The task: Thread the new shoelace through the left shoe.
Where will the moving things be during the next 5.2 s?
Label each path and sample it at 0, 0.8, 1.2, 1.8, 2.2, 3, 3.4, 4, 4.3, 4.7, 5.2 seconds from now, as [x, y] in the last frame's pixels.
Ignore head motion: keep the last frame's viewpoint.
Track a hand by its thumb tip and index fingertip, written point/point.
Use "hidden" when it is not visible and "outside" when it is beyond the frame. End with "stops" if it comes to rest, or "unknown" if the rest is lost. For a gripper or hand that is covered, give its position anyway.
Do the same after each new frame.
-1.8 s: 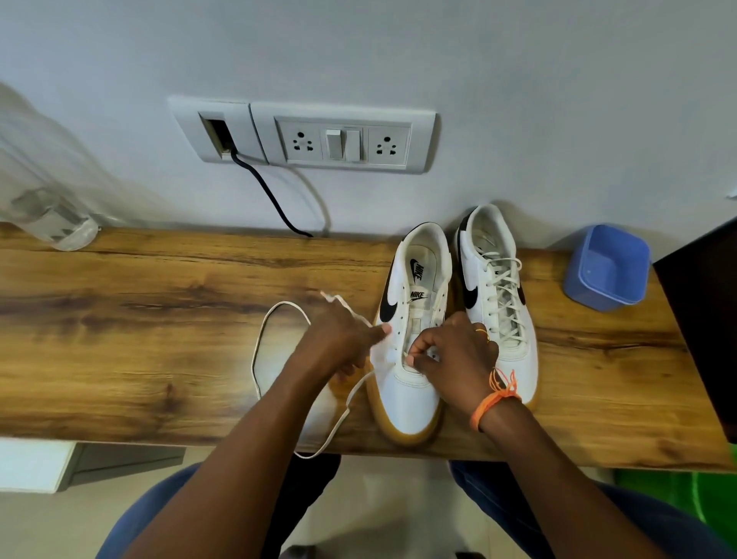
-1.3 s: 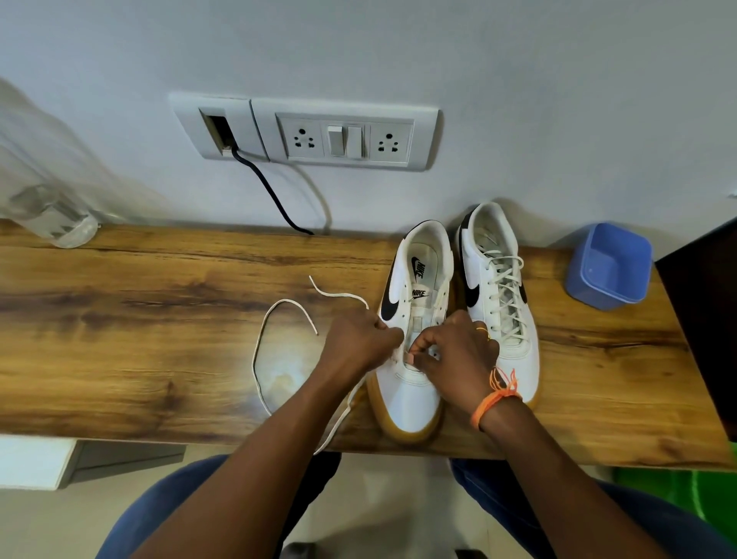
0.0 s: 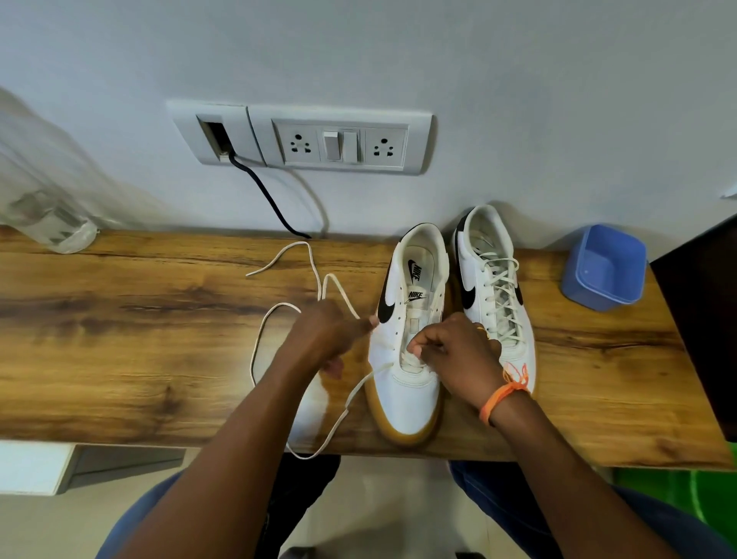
loose white shoelace: [374, 346] [368, 320] [368, 312] [369, 337] [417, 316] [382, 301] [383, 305] [381, 298] [370, 303] [411, 314] [411, 330]
left hand: [374, 316]/[350, 339] [356, 288]/[353, 299] [381, 311]/[362, 339] [402, 309]/[400, 318] [407, 300]/[420, 290] [364, 256]/[368, 270] [348, 281]/[337, 301] [341, 282]/[346, 286] [289, 287]/[303, 285] [402, 318]/[404, 316] [417, 344]/[414, 322]
right hand: [409, 349]/[406, 360] [445, 343]/[413, 335] [422, 347]/[417, 342] [413, 348]/[410, 331] [415, 291]/[406, 286] [421, 313]/[420, 315] [434, 293]/[425, 314] [430, 300]/[424, 321] [440, 296]/[436, 316] [430, 305]/[426, 320] [420, 320]/[426, 337]

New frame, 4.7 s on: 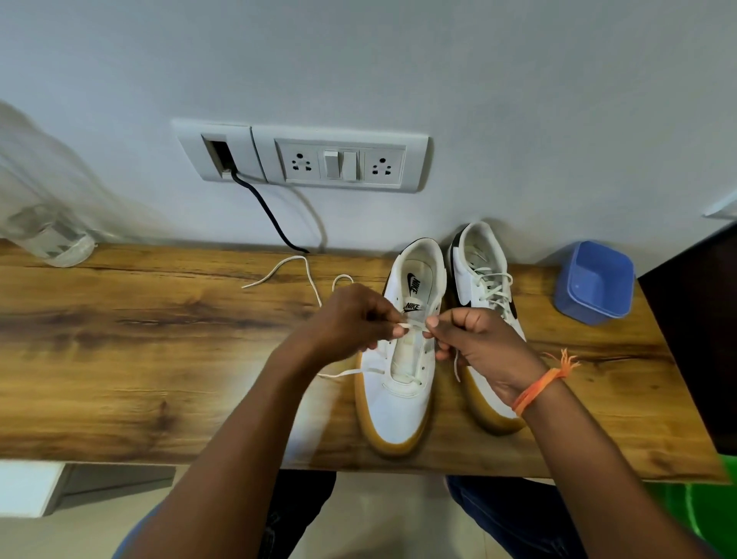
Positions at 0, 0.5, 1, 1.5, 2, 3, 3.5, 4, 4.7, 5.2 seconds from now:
loose white shoelace: [409, 327] [410, 343] [407, 354] [407, 343] [404, 376] [404, 377] [406, 378] [406, 371] [418, 365] [409, 367]
left hand: [400, 331]/[402, 329] [415, 357]/[412, 335] [426, 341]/[426, 335] [395, 343]/[399, 346] [404, 353]/[413, 358] [406, 366]/[412, 369] [407, 367]/[414, 367] [391, 325]/[402, 318] [396, 342]/[412, 336] [396, 342]/[410, 337]
right hand: [428, 318]/[424, 333] [418, 333]/[424, 350] [426, 339]/[424, 326] [435, 325]/[432, 329] [438, 373]/[433, 375] [428, 378]/[431, 372] [422, 365]/[433, 374] [467, 327]/[472, 334] [485, 338]/[486, 343] [426, 365]/[432, 367]

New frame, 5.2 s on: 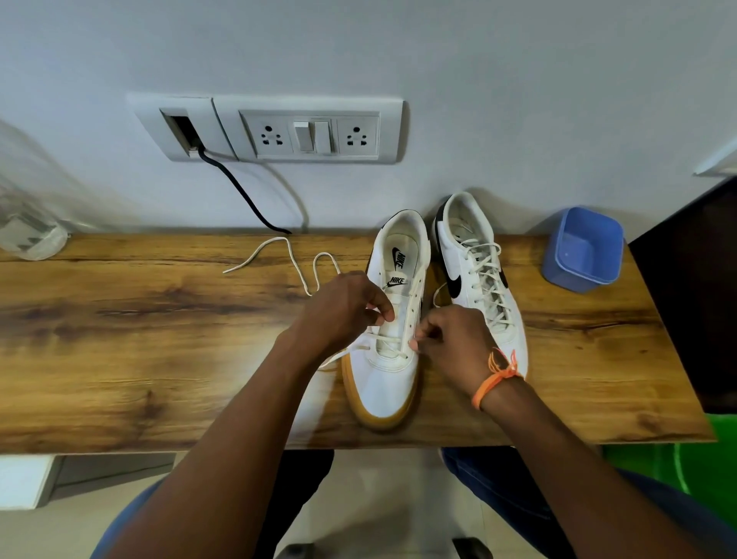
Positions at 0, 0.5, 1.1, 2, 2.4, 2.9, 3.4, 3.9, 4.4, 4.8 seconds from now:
loose white shoelace: [394, 343] [394, 343] [398, 341] [394, 342] [404, 341] [395, 342] [410, 341] [395, 345] stops
left hand: [380, 319]/[394, 313] [376, 318]/[392, 314] [377, 319]/[390, 314] [377, 317]/[389, 314] [376, 318]/[388, 317] [377, 318]/[390, 316] [373, 318]/[387, 317] [375, 316]/[389, 316] [363, 299]/[374, 299] [381, 324]/[351, 330]
right hand: [412, 340]/[417, 342] [408, 338]/[420, 340] [439, 327]/[446, 331] [413, 334]/[420, 336] [462, 323]/[462, 324] [411, 337]/[418, 339] [472, 317]/[473, 321] [411, 335]/[421, 344] [432, 316]/[435, 325] [410, 318]/[417, 324]

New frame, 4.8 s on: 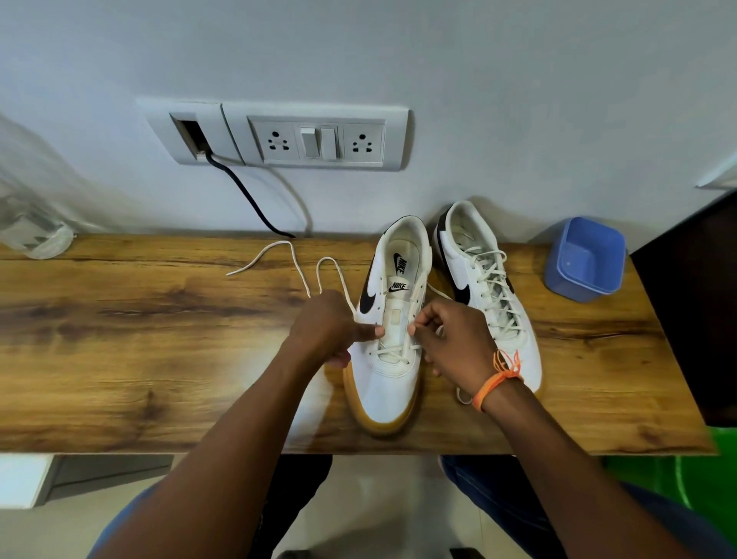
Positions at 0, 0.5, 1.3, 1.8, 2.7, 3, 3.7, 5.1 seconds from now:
loose white shoelace: [395, 350] [394, 348] [413, 300] [408, 308] [401, 296] [386, 289] [400, 335] [406, 344]
left hand: [383, 329]/[353, 335] [388, 336]/[362, 338] [420, 318]/[421, 346] [351, 277]/[336, 307] [317, 313]/[318, 321] [271, 278]/[246, 297] [424, 293]/[427, 294] [401, 335]/[407, 334]
right hand: [411, 324]/[419, 330] [401, 321]/[411, 326] [420, 260]/[409, 279] [509, 245]/[488, 251] [477, 251]/[454, 262] [476, 253]/[453, 265] [402, 304]/[389, 320] [420, 333]/[415, 334]

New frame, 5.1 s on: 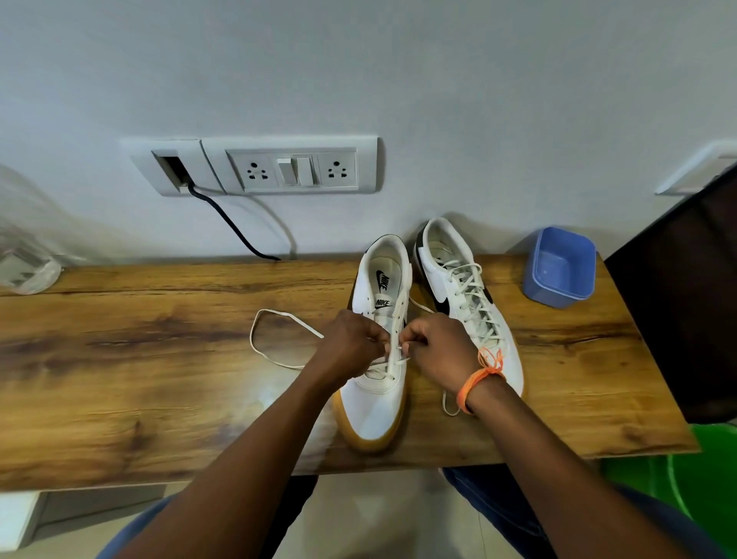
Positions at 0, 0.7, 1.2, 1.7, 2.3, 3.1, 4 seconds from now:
loose white shoelace: [389, 360] [413, 338] [388, 361] [390, 361] [412, 337] [409, 342] [411, 324]
left hand: [384, 351]/[390, 350] [390, 350]/[388, 350] [391, 354]/[390, 353] [390, 354]/[392, 353] [381, 338]/[383, 339] [341, 315]/[379, 311] [355, 308]/[374, 297]
right hand: [402, 348]/[397, 349] [504, 268]/[492, 275] [402, 344]/[401, 347] [414, 351]/[419, 355] [480, 276]/[472, 282] [427, 328]/[422, 336] [435, 281]/[432, 281]

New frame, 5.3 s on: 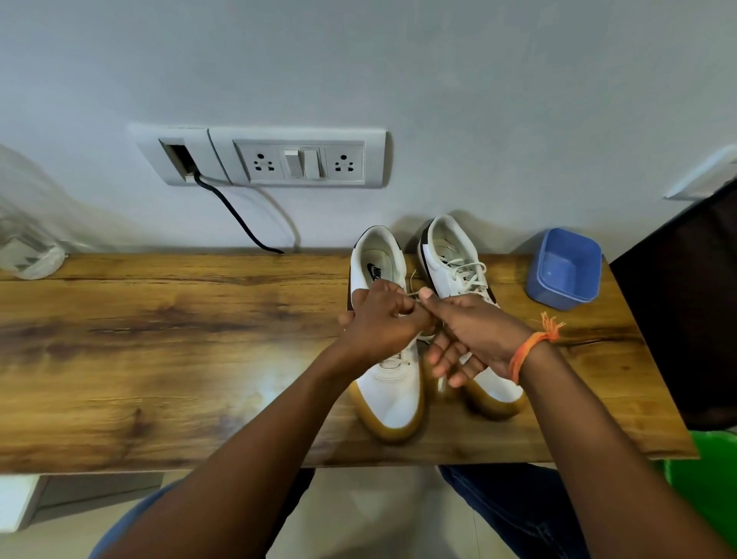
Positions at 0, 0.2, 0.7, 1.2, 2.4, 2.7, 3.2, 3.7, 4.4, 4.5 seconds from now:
loose white shoelace: [426, 334] [437, 324] [446, 333] [421, 325] [408, 344] [412, 341] [387, 353] [382, 352] [375, 349] [375, 349]
left hand: [433, 310]/[419, 334] [432, 322]/[421, 342] [417, 387]/[397, 390] [411, 268]/[424, 275] [413, 327]/[378, 262] [371, 304]/[353, 314] [365, 327]/[363, 333] stops
right hand: [418, 295]/[415, 330] [442, 274]/[431, 293] [515, 239]/[514, 226] [430, 297]/[420, 295] [395, 308]/[387, 305] [419, 302]/[405, 293] [381, 338]/[382, 336] stops

